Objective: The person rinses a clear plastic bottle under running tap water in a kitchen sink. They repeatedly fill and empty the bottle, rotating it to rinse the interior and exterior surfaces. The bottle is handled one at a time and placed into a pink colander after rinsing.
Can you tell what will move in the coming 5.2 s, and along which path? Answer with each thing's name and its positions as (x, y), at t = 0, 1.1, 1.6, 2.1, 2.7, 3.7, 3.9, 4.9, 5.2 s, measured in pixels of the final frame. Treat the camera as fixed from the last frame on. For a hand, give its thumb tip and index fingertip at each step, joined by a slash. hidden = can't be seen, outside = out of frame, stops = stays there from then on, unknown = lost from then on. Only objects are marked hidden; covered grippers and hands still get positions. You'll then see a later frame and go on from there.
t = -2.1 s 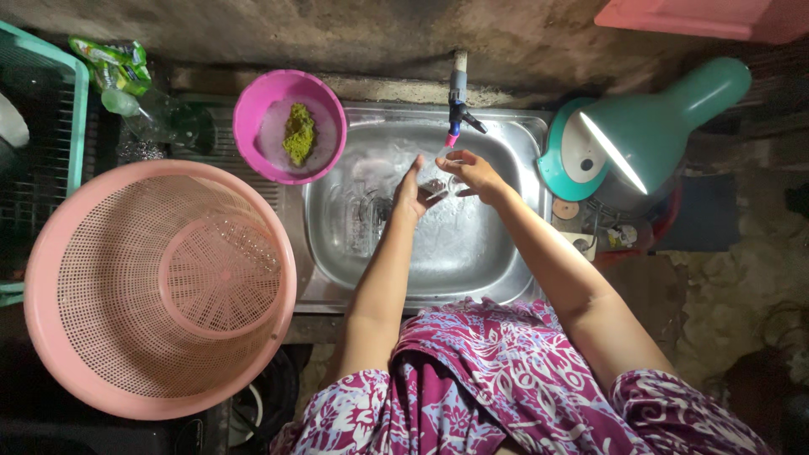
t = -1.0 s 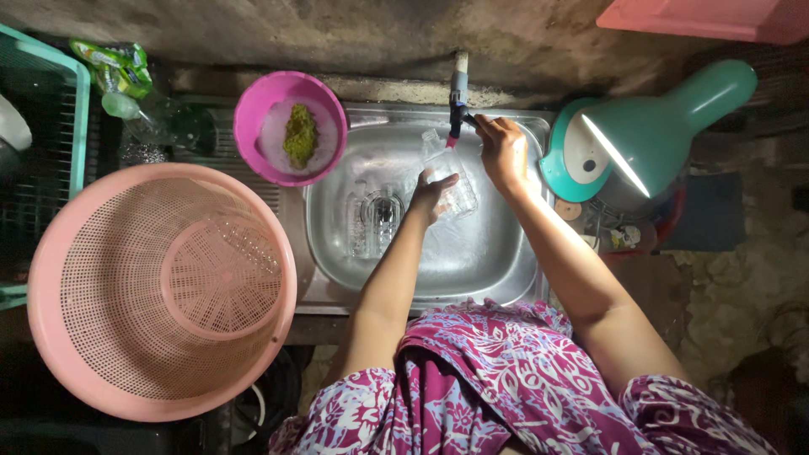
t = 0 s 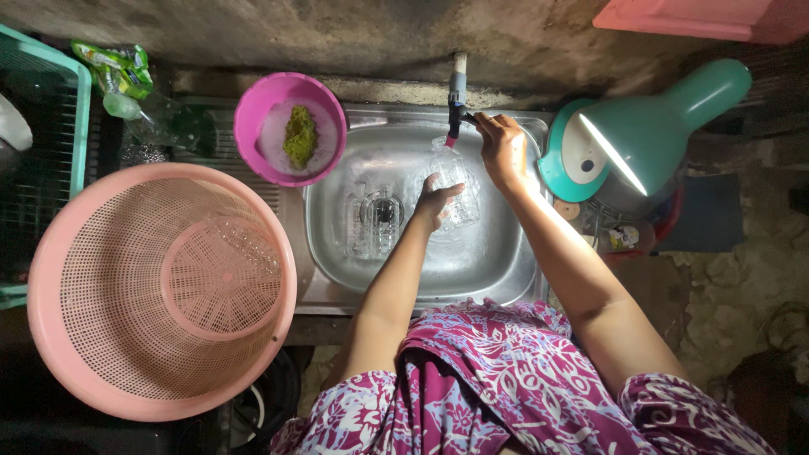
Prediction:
clear plastic bottle: (453, 185) (437, 175) (437, 179) (443, 178) (437, 177) (438, 172) (437, 172) (422, 165) (438, 160)
left hand: (462, 188)/(438, 175) (449, 174)/(420, 160) (456, 184)/(424, 159) (458, 182)/(428, 156) (430, 156)/(434, 167) (452, 191)/(427, 157) (452, 189)/(426, 156) (400, 145)/(415, 153) (419, 143)/(431, 150)
right hand: (480, 127)/(477, 113) (470, 162)/(487, 140) (477, 126)/(475, 115) (477, 124)/(477, 118) (447, 186)/(462, 167) (438, 158)/(441, 151) (437, 157)/(440, 152) (431, 155)/(444, 138) (447, 161)/(463, 149)

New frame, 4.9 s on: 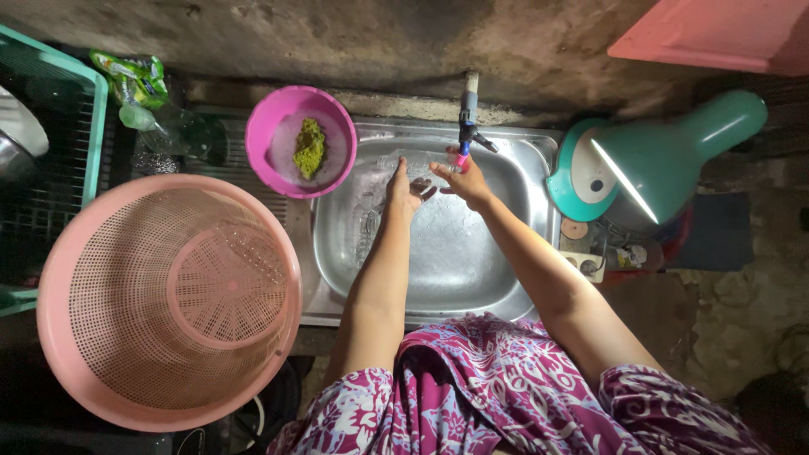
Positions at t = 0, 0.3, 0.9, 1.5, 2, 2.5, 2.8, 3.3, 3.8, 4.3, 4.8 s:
clear plastic bottle: (423, 176) (439, 171) (454, 201) (444, 199) (446, 203) (426, 178) (424, 176) (435, 169) (452, 201) (441, 180) (440, 178)
left hand: (401, 155)/(417, 163) (421, 153)/(432, 160) (457, 173)/(452, 175) (449, 187)/(446, 165) (448, 210)/(438, 186) (424, 167)/(425, 174) (413, 161)/(420, 171) (424, 152)/(435, 161) (450, 176)/(442, 178) (458, 189)/(429, 167) (459, 188)/(431, 165)
right hand: (434, 167)/(446, 150) (449, 173)/(466, 161) (459, 211)/(475, 190) (458, 204)/(461, 170) (468, 186)/(461, 165) (442, 188)/(457, 170) (436, 170)/(448, 157) (459, 173)/(469, 163) (475, 205)/(478, 195) (453, 175)/(456, 156) (454, 173)/(456, 153)

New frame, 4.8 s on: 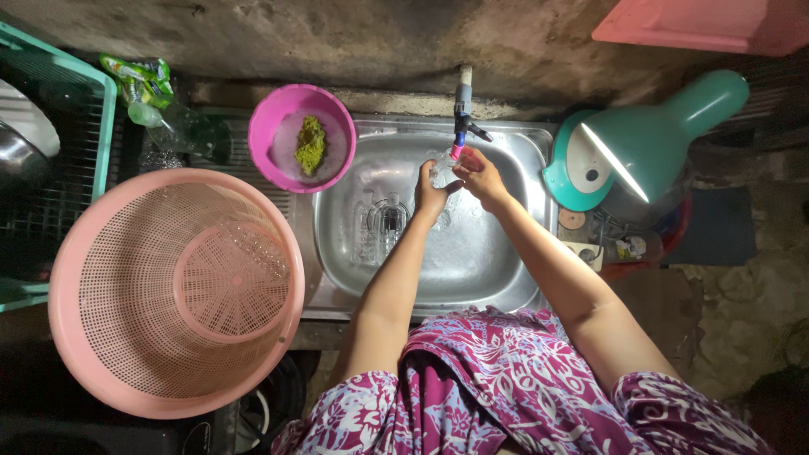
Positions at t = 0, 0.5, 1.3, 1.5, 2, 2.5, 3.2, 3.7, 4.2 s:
clear plastic bottle: (442, 174) (442, 178) (445, 178) (449, 191) (450, 210) (433, 192) (429, 164) (449, 180) (443, 191)
left hand: (461, 184)/(434, 162) (461, 187)/(434, 164) (465, 184)/(437, 161) (465, 185)/(438, 165) (450, 176)/(452, 187) (419, 165)/(432, 161) (401, 148)/(412, 165) (453, 168)/(452, 171) (456, 205)/(428, 177)
right hand: (455, 169)/(457, 150) (456, 170)/(456, 155) (460, 170)/(459, 149) (461, 170)/(459, 150) (458, 160)/(455, 158) (450, 156)/(447, 151) (461, 159)/(460, 154) (475, 188)/(480, 181) (470, 164)/(479, 152)

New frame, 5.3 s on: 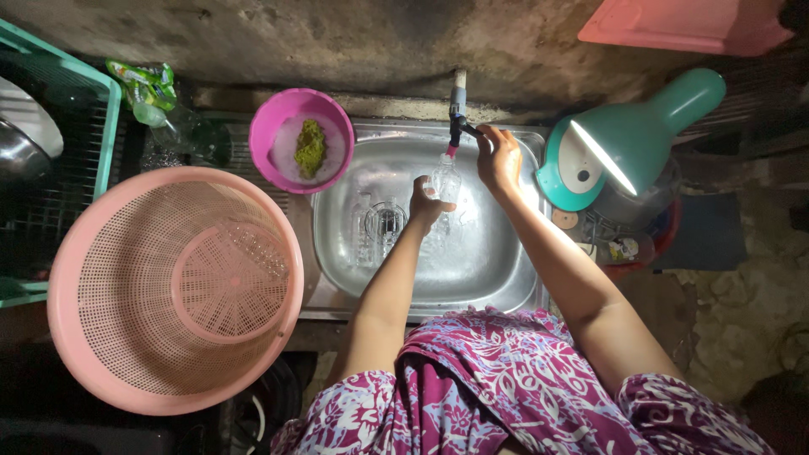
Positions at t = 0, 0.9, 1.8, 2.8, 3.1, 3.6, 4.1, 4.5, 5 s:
clear plastic bottle: (444, 188) (447, 220) (444, 194) (448, 166) (452, 178) (450, 180) (445, 180) (431, 184) (421, 176)
left hand: (453, 208)/(429, 179) (439, 204)/(446, 197) (417, 175)/(448, 179) (410, 156)/(432, 171) (410, 162)/(433, 174) (413, 161)/(434, 175) (415, 158)/(447, 155) (427, 172)/(408, 161) (437, 201)/(404, 162)
right hand: (481, 139)/(481, 128) (458, 173)/(452, 166) (454, 172)/(446, 161) (441, 192)/(452, 132) (441, 190)/(451, 132) (439, 194)/(447, 135) (440, 214)/(441, 161) (451, 194)/(449, 179) (444, 176)/(446, 147)

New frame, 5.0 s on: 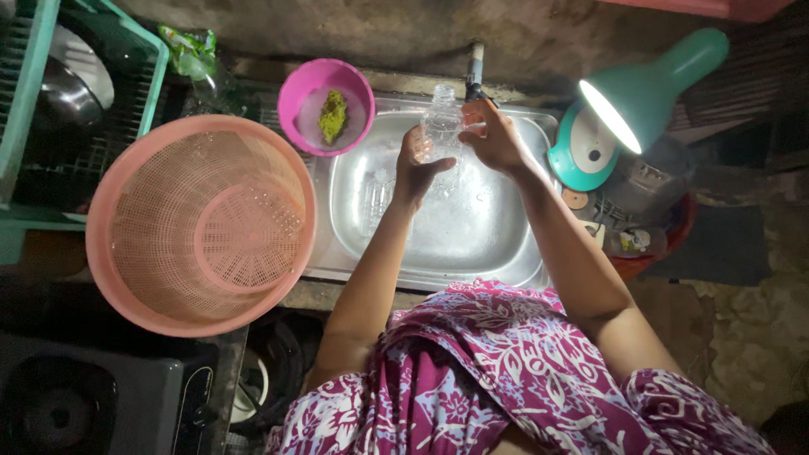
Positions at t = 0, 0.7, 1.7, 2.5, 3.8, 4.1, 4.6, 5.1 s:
clear plastic bottle: (440, 133) (311, 106) (231, 223) stops
clear plastic bottle: (375, 198) (375, 198) (375, 198) (375, 198) (464, 167) (462, 162) (468, 151) (465, 160)
left hand: (454, 163)/(425, 126) (343, 136)/(299, 110) (291, 153)/(252, 143) (388, 227)/(362, 205) (463, 206)/(443, 173) (468, 194)/(443, 168) (481, 177)/(451, 145) (476, 192)/(451, 162)
right hand: (462, 136)/(466, 108) (459, 135)/(456, 116) (464, 137)/(463, 122) (484, 127)/(482, 115) (462, 159)/(483, 138) (460, 161)/(474, 137) (467, 153)/(481, 127) (464, 155)/(466, 149)

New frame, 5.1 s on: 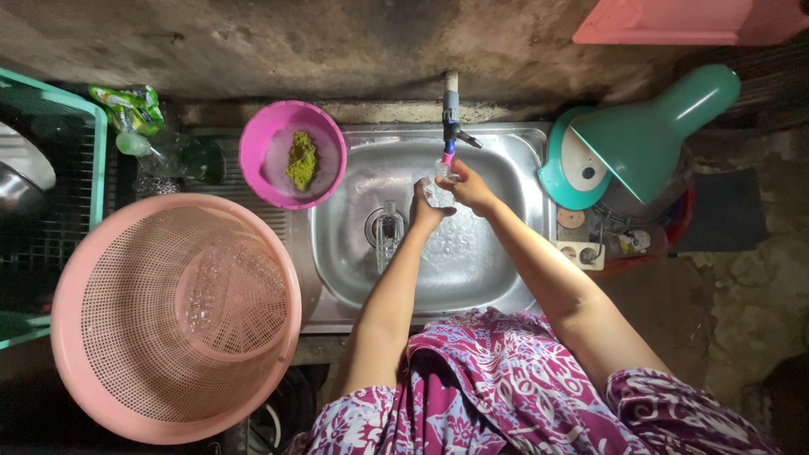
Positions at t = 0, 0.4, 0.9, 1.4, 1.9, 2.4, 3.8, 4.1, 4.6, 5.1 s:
left hand: (455, 210)/(426, 180) (457, 210)/(426, 178) (459, 208)/(428, 177) (433, 171)/(433, 178) (402, 159)/(423, 171) (426, 156)/(439, 162) (447, 207)/(429, 188) (449, 214)/(429, 188) (457, 213)/(426, 184) (457, 205)/(424, 185)
right hand: (438, 179)/(439, 171) (441, 179)/(442, 169) (441, 177)/(442, 164) (447, 194)/(461, 168) (432, 186)/(442, 165) (450, 178)/(466, 159) (445, 191)/(451, 169) stops

